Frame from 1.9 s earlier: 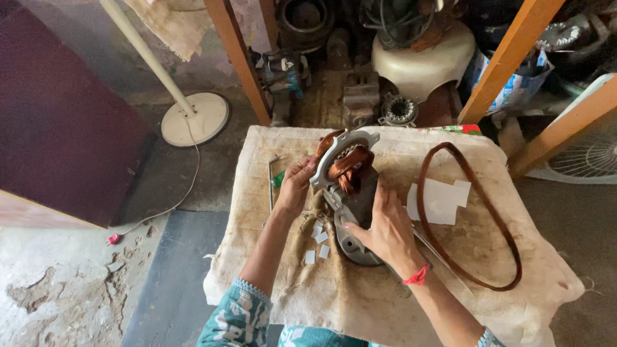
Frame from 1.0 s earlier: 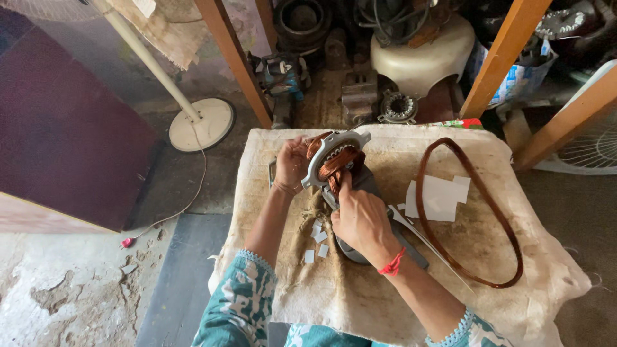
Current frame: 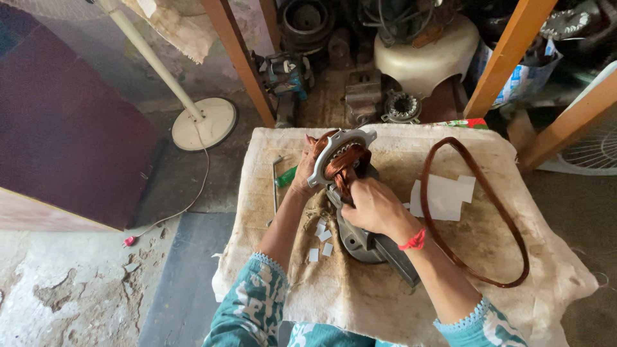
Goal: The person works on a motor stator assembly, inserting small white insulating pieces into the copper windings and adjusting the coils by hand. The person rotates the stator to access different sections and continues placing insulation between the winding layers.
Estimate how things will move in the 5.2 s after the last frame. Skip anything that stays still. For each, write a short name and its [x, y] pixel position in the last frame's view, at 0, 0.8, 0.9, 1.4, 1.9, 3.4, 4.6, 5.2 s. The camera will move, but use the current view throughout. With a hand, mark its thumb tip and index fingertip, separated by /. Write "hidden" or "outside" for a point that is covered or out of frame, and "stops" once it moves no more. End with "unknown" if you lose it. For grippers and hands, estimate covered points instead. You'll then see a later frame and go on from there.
left hand: [318, 138]/[333, 132] [299, 138]/[336, 135] [303, 138]/[338, 135] [305, 140]/[324, 136] [301, 137]/[336, 134] [307, 140]/[331, 134] [323, 157]/[318, 139] [334, 163]/[317, 142]
right hand: [345, 203]/[357, 196] [349, 202]/[358, 174] [343, 200]/[356, 169] [344, 205]/[362, 169] [342, 197]/[351, 170] [355, 199]/[355, 168] [361, 193]/[355, 175] [360, 194]/[353, 169]

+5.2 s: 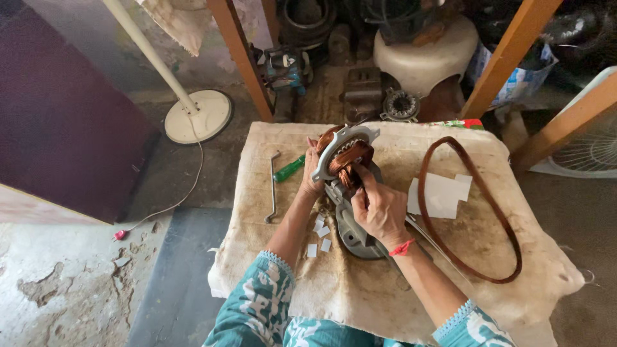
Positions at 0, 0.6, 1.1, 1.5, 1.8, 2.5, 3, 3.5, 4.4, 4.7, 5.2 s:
left hand: [333, 157]/[317, 135] [312, 150]/[328, 149] [335, 167]/[313, 140] [316, 154]/[327, 143] [320, 150]/[326, 140] [305, 148]/[319, 146] [306, 146]/[319, 145] [307, 146]/[321, 147] [306, 149]/[320, 147] [306, 148]/[320, 148] [332, 158]/[324, 140]

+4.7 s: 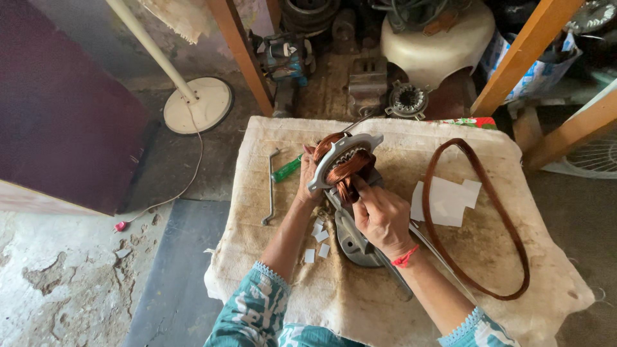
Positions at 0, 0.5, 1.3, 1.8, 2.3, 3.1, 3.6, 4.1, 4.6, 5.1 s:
left hand: [307, 149]/[321, 149] [333, 162]/[326, 142] [313, 150]/[329, 153] [316, 149]/[334, 152] [314, 146]/[334, 150] [284, 201]/[283, 193] [328, 242]/[318, 222] [331, 237]/[321, 224] [317, 229]/[318, 226] [324, 245]/[322, 235]
right hand: [361, 193]/[355, 176] [367, 191]/[356, 171] [363, 208]/[362, 181] [365, 195]/[356, 173] [370, 192]/[355, 169] [389, 245]/[394, 229] [394, 226]/[393, 220] [388, 229]/[386, 226] [384, 228]/[384, 228] [380, 231]/[380, 230]

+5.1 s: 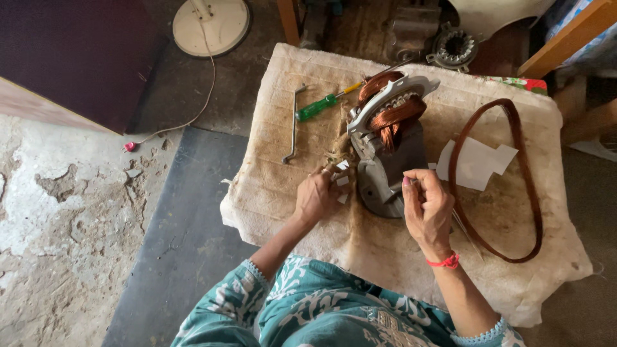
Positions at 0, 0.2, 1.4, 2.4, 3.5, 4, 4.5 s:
small white insulating paper piece: [342, 180] [330, 173] [368, 192] hidden [370, 188] [373, 190] [377, 188]
left hand: [338, 186]/[337, 177] [335, 186]/[338, 181] [361, 201]/[366, 196] [348, 151]/[344, 153] [358, 199]/[370, 184] [360, 200]/[370, 195] [364, 205]/[374, 183]
right hand: [406, 179]/[406, 178] [404, 181]/[406, 177] [380, 202]/[376, 191] [435, 114]/[428, 115] [382, 196]/[378, 185] [381, 205]/[378, 190] [391, 197]/[388, 192]

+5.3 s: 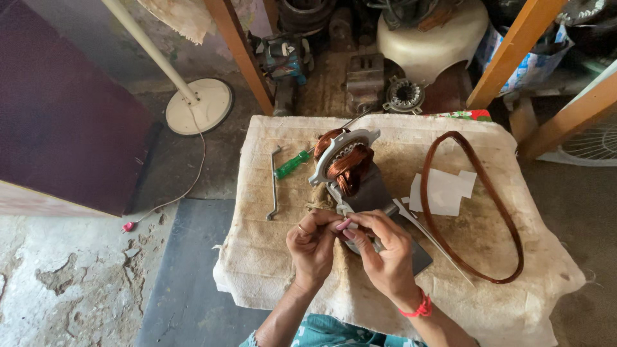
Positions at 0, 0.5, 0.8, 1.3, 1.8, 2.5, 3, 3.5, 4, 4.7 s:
left hand: [340, 222]/[340, 222] [322, 122]/[330, 100] [359, 110]/[371, 122] [355, 114]/[367, 127] stops
right hand: [348, 232]/[346, 220] [366, 174]/[367, 171] [363, 174]/[363, 171] [362, 177]/[365, 174] [362, 174]/[365, 173] [363, 180]/[365, 174] [360, 176]/[364, 174] [358, 173]/[363, 171] [352, 176]/[359, 170] [352, 177]/[358, 167]

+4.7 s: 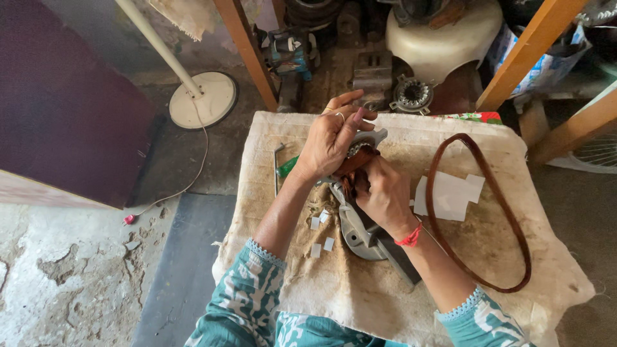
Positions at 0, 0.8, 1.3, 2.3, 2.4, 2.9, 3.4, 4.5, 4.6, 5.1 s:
left hand: [362, 113]/[371, 124] [359, 119]/[371, 122] [369, 125]/[377, 121] [367, 120]/[374, 121] [368, 121]/[374, 122] [366, 119]/[375, 121] [367, 120]/[375, 122] [323, 91]/[341, 96] [340, 115]/[341, 102] [344, 137]/[361, 124]
right hand: [356, 177]/[362, 167] [366, 180]/[363, 168] [371, 171]/[364, 163] [364, 170]/[378, 123] [364, 169]/[379, 125] [361, 163]/[375, 123] [369, 165]/[380, 123] [379, 184]/[372, 169] [377, 186]/[370, 169] [370, 189]/[366, 169]

